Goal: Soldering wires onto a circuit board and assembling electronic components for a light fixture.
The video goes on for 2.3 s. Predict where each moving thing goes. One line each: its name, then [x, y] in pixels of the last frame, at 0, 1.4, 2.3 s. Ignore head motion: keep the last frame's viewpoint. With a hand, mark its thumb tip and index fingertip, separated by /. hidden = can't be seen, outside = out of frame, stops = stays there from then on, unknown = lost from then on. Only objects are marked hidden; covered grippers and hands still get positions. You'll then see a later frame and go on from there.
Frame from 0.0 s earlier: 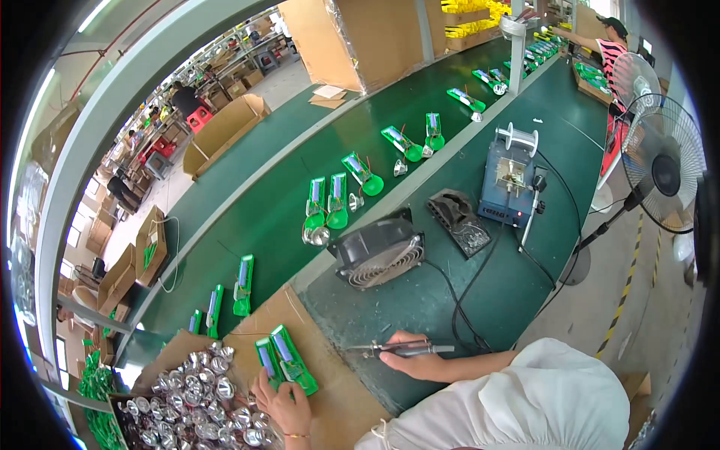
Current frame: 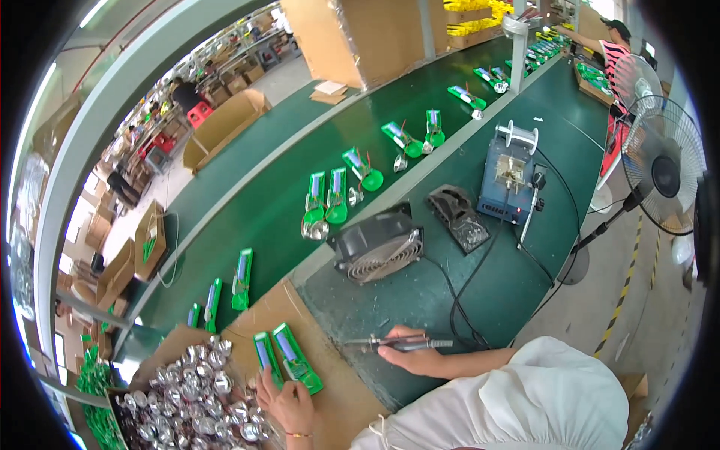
soldering iron: [403, 343] [417, 345] [397, 363]
green lamp housing with battery: [296, 358] [318, 358] [318, 358]
silver reflector cup with wires: hidden [343, 418] [323, 399]
left hand: [298, 382]/[295, 386] [326, 408]/[324, 413] [330, 384]/[328, 386]
right hand: [382, 349]/[386, 345] [397, 347]/[400, 341] [373, 371]/[378, 362]

